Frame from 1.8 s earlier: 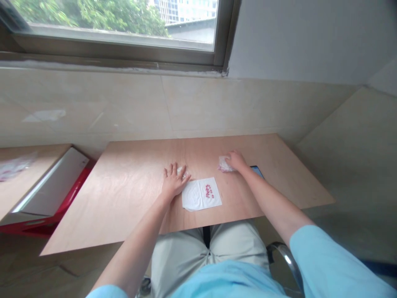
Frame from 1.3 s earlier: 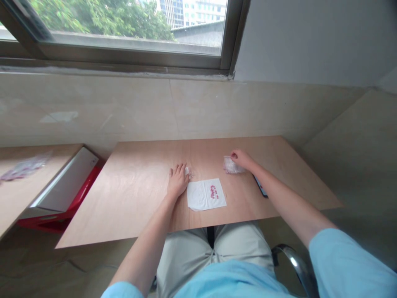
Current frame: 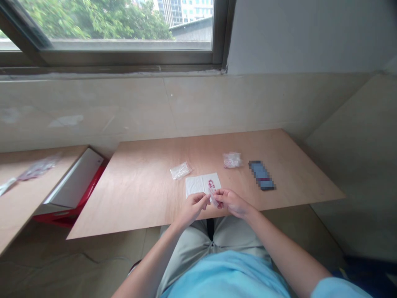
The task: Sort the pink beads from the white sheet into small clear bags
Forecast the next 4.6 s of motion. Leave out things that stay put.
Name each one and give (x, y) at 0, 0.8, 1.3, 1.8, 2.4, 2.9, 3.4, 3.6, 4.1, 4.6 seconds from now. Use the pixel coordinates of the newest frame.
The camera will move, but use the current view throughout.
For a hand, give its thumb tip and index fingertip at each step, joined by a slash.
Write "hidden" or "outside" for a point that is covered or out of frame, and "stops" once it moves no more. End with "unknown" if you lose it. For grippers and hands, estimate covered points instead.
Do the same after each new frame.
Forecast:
small clear zip bag: (213, 199) (211, 207) (212, 205) (212, 205) (211, 205) (211, 204) (211, 202) stops
left hand: (210, 196)/(209, 206) (209, 201)/(207, 210) (212, 200)/(213, 211) (211, 203)/(213, 210) (210, 200)/(211, 209) (214, 197)/(213, 206) (213, 202)/(212, 210) (211, 204)/(209, 210) (218, 205)/(214, 192) (219, 205)/(216, 192)
right hand: (215, 197)/(215, 200) (210, 205)/(210, 207) (212, 204)/(214, 206) (212, 202)/(215, 204) (212, 202)/(213, 205) (212, 202)/(212, 204) (212, 203)/(215, 205) (213, 205)/(215, 205) (213, 200)/(217, 200) (215, 199)/(214, 199)

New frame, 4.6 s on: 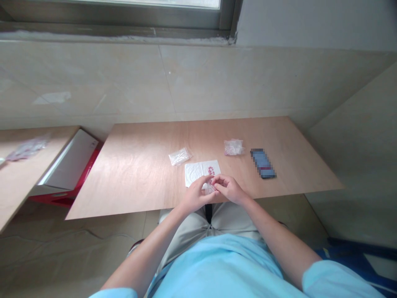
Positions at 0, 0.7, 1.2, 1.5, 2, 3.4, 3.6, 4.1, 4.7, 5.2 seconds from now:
small clear zip bag: (209, 188) (210, 184) (209, 187) (209, 188) (209, 186) (204, 168) (196, 158) (189, 153) (182, 153) (182, 153)
left hand: (218, 192)/(216, 179) (216, 185)/(217, 185) (213, 182)/(215, 183) (211, 181)/(212, 182) (213, 182)/(214, 181) (201, 175)/(201, 167) (193, 161)/(194, 157) (185, 152)/(183, 144) (192, 160)/(187, 148) (187, 156)/(180, 144)
right hand: (214, 186)/(213, 186) (214, 184)/(213, 188) (214, 183)/(214, 187) (215, 183)/(215, 187) (215, 182)/(214, 184) (216, 161)/(208, 160) (216, 161)/(208, 160) (215, 161)/(207, 162) (218, 149)/(215, 150) (228, 141)/(227, 142)

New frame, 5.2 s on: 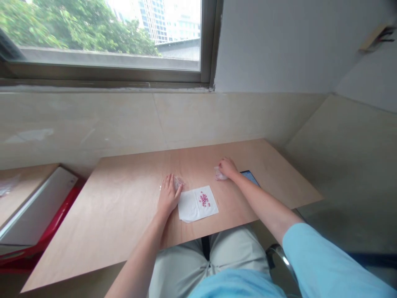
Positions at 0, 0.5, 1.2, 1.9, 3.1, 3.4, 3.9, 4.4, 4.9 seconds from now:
small clear zip bag: (220, 171) (223, 183) (209, 213) (207, 218) (208, 210) (206, 207) (195, 204) (196, 201) (179, 187)
left hand: (182, 186)/(175, 174) (182, 185)/(176, 175) (205, 210)/(204, 220) (207, 221)/(204, 228) (211, 214)/(210, 207) (206, 211)/(205, 204) (196, 209)/(194, 199) (196, 209)/(194, 200) (170, 182)/(176, 183)
right hand: (220, 167)/(219, 167) (220, 180)/(219, 178) (210, 213)/(209, 214) (208, 221)/(211, 222) (212, 213)/(211, 218) (213, 207)/(210, 198) (209, 192)/(204, 185) (201, 200)/(196, 191) (200, 198)/(195, 190)

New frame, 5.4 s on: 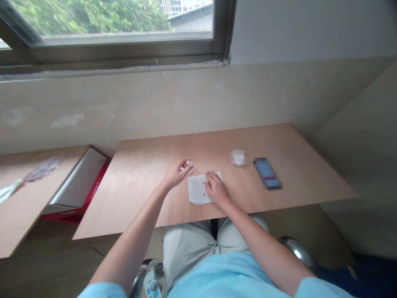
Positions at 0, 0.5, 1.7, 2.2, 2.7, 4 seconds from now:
small clear zip bag: (189, 166) (204, 182) (182, 170) stops
small clear zip bag: hidden hidden hidden (236, 156) (238, 156) (215, 203)
left hand: (191, 166)/(192, 162) (202, 189)/(203, 182) (194, 173)/(190, 162) (192, 171)/(182, 158) (188, 179)/(189, 172) (214, 198)/(212, 207)
right hand: (208, 183)/(204, 174) (211, 186)/(205, 174) (226, 164)/(223, 156) (239, 155)/(238, 149) (243, 151)/(238, 150) (213, 202)/(211, 204)

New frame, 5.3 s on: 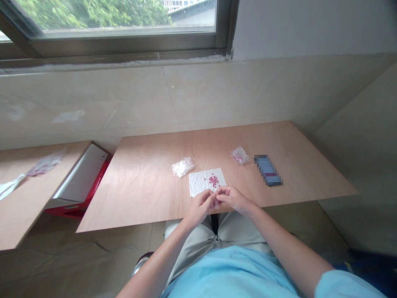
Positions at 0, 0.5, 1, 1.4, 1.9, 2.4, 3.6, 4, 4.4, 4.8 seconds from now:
small clear zip bag: (216, 200) (216, 201) (216, 199) (218, 196) (219, 195) (202, 187) (197, 181) (191, 164) (183, 166) (183, 166)
left hand: (216, 194)/(216, 204) (215, 199)/(215, 207) (214, 201)/(211, 207) (219, 201)/(216, 194) (225, 206)/(222, 190) (206, 191)/(202, 180) (185, 169)/(196, 172) (184, 160)/(181, 153) (194, 168)/(187, 158) (192, 167)/(188, 158)
right hand: (215, 197)/(216, 199) (215, 199)/(217, 202) (216, 200)/(219, 203) (221, 195)/(223, 200) (224, 198)/(226, 203) (226, 179)/(221, 179) (209, 176)/(203, 170) (208, 177)/(204, 170) (214, 168)/(212, 161) (238, 152)/(235, 145)

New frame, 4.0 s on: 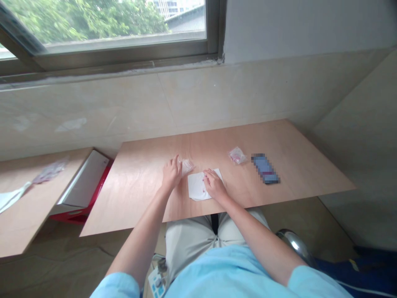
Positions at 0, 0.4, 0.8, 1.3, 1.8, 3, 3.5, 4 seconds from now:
small clear zip bag: (185, 166) (178, 169) stops
small clear zip bag: hidden (236, 155) (232, 155) (233, 157) (222, 191) (211, 199) (212, 199) (210, 202)
left hand: (181, 163)/(179, 156) (192, 170)/(185, 160) (190, 169)/(186, 160) (182, 167)/(179, 161) (195, 186)/(199, 188) (211, 195)/(211, 205) stops
right hand: (206, 178)/(201, 171) (211, 169)/(210, 163) (235, 152)/(232, 146) (235, 155)/(234, 153) (219, 187)/(218, 188) (211, 200)/(211, 202) (213, 196)/(214, 202) (211, 200)/(214, 202)

